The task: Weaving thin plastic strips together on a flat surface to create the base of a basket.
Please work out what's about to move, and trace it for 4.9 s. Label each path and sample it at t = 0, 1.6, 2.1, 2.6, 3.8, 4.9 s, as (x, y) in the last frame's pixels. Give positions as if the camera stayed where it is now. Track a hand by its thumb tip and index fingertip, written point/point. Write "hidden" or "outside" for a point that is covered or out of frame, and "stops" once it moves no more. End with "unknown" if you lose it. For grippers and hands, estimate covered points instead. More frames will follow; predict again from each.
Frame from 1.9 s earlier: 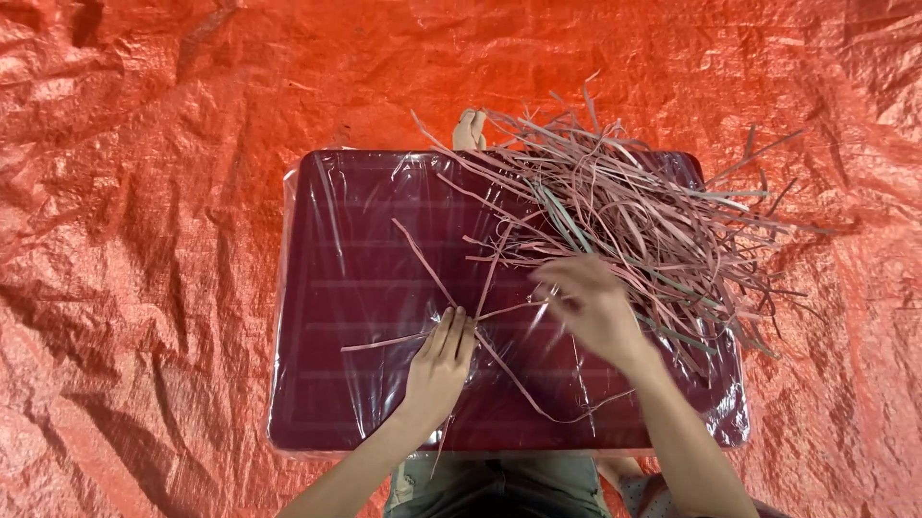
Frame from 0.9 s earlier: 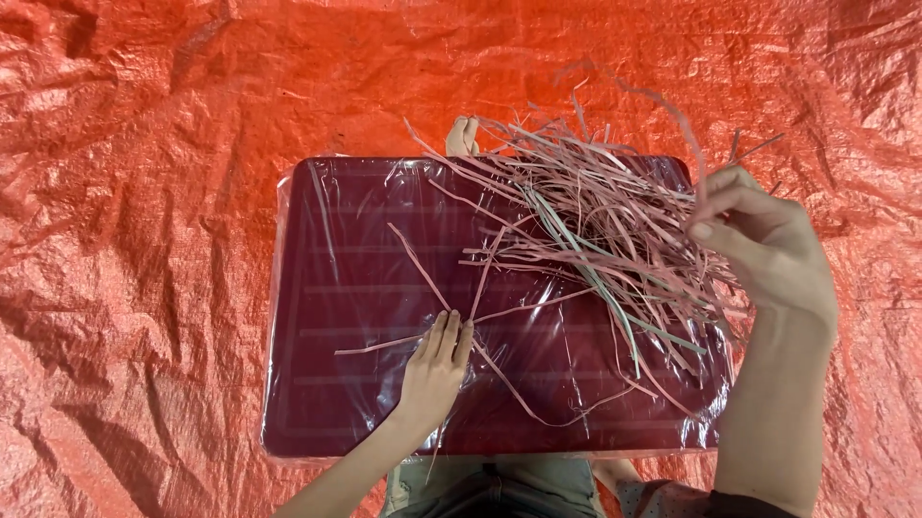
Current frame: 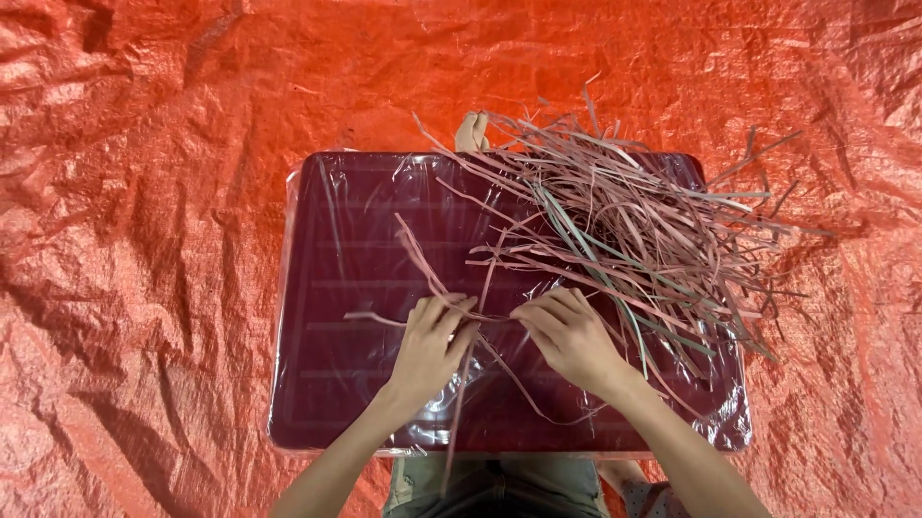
pink plastic strip: (497, 318) (452, 299) (470, 310) (464, 308) (612, 350) (594, 365)
left hand: (477, 323)/(477, 304) (448, 298)/(458, 296) (481, 319)/(489, 319) (466, 317)/(477, 305) (472, 347)/(471, 323) (475, 346)/(472, 321)
right hand: (524, 318)/(515, 316) (761, 283)/(776, 269) (513, 292)/(510, 299) (577, 287)/(606, 233) (666, 368)/(633, 356) (591, 371)/(599, 355)

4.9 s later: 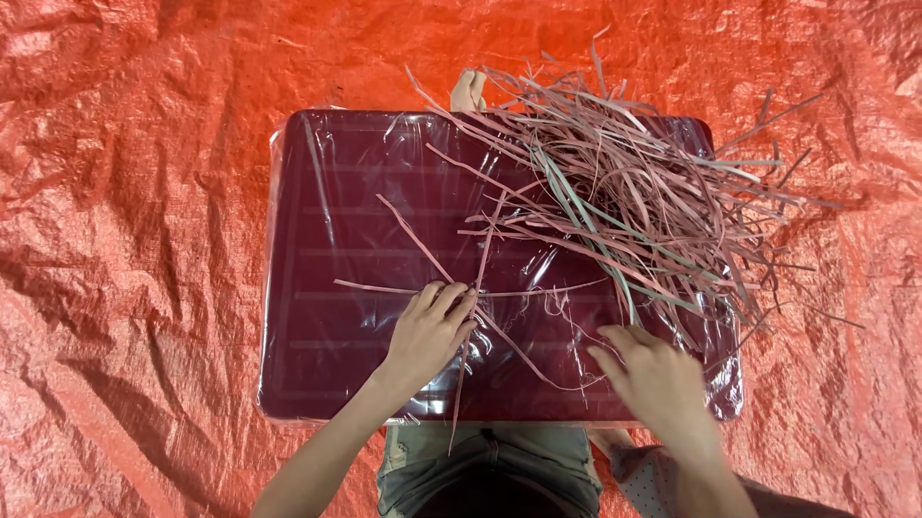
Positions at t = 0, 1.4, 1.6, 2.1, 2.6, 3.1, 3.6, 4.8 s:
pink plastic strip: (596, 341) (532, 364) (528, 355) (527, 329) (528, 330) (565, 326) (529, 320) (514, 321)
left hand: (474, 321)/(472, 295) (472, 318)/(477, 294) (472, 319)/(477, 299) (461, 312)/(479, 300) (463, 313)/(473, 310) stops
right hand: (593, 347)/(601, 331) (513, 347)/(504, 356) (512, 335)/(502, 343) (506, 319)/(499, 323) (488, 327)/(490, 336) (568, 331)/(563, 342) (532, 325)/(528, 330) (531, 325)/(538, 328)

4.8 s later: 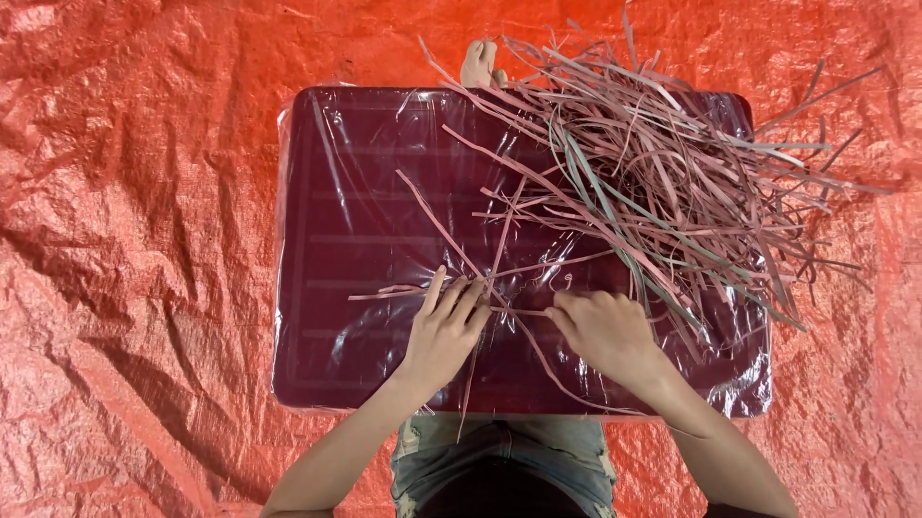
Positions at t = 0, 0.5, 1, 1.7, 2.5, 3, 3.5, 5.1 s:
pink plastic strip: (530, 312) (520, 309) (519, 315) (483, 303) (485, 292) (486, 291) (485, 293) (502, 290)
right hand: (548, 318)/(555, 320) (541, 295)/(553, 288) (587, 299)/(590, 297) (509, 294)/(506, 294) (504, 288)/(503, 289) (506, 282)/(503, 287) (493, 293)/(499, 288) outside/(897, 307)

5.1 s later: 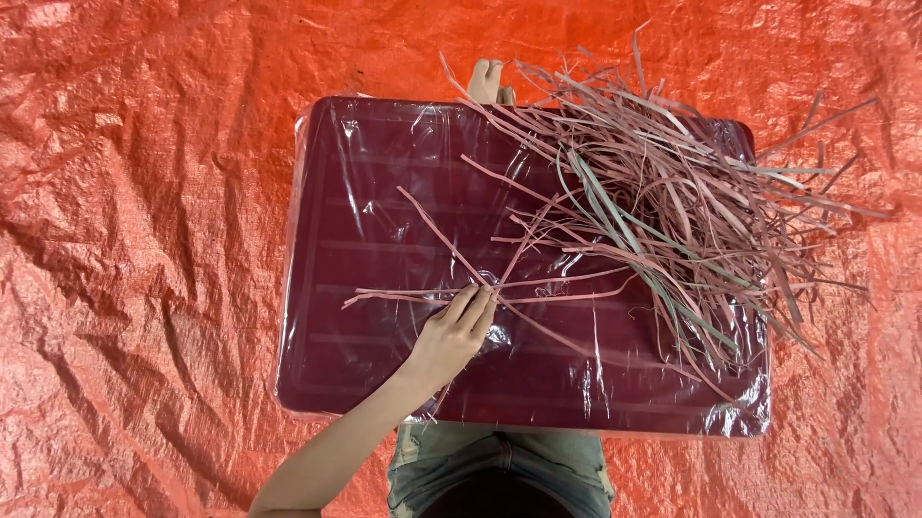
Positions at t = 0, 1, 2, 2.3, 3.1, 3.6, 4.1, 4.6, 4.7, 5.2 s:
woven base of crossed pink strips: (494, 294) (493, 291) (494, 289) (496, 288) (504, 283) (487, 298) (470, 315) stops
pink plastic strip: (507, 301) (499, 302) (495, 302) (499, 301) (506, 297) (489, 311) (476, 326) stops
left hand: (480, 309)/(493, 301) (482, 312)/(490, 305) (485, 311)/(492, 301) (484, 310)/(495, 300) (485, 305)/(502, 292) (464, 321)/(480, 302) (446, 344)/(468, 317) stops
right hand: (918, 340)/(889, 332) (519, 304)/(511, 288) (512, 294)/(501, 290) (516, 295)/(505, 291) (535, 294)/(528, 290) (515, 306)/(507, 304) (527, 322)/(510, 305) (658, 232)/(665, 218) (647, 237)/(653, 231) (663, 241)/(666, 235)

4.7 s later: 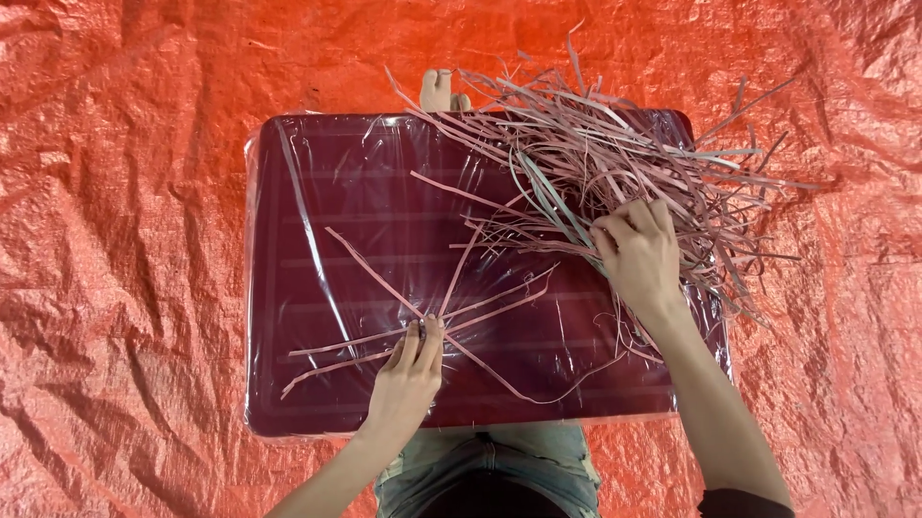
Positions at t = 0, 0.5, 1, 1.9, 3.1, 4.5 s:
pale green plastic strip: (576, 230) (576, 230) (576, 230) (576, 230) (574, 225) (572, 282)
right hand: (595, 231)/(600, 224) (608, 233)/(610, 227) (616, 204)/(637, 198) (679, 186)/(672, 179) (556, 229)/(570, 228) (540, 262)/(518, 260)

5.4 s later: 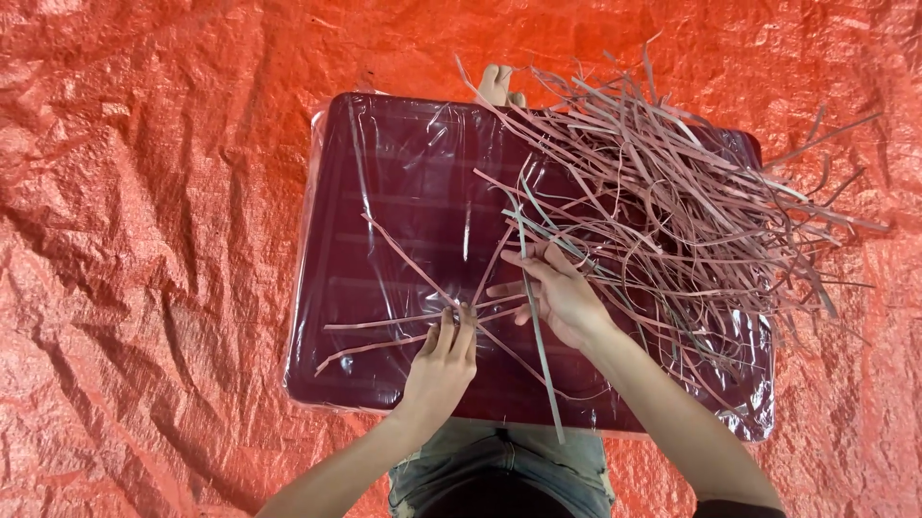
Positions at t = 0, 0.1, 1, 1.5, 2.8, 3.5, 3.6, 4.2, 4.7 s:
pale green plastic strip: (534, 317) (525, 316) (496, 301) (492, 305) (505, 314) (501, 316) (501, 315) (489, 308) (489, 310)
right hand: (526, 259)/(524, 263) (520, 256)/(514, 254) (487, 300)/(483, 308) (492, 310)/(485, 300) (516, 318)/(516, 317) (509, 317)/(509, 319) (509, 316)/(511, 320) (494, 312)/(486, 304) (491, 309)/(482, 303)

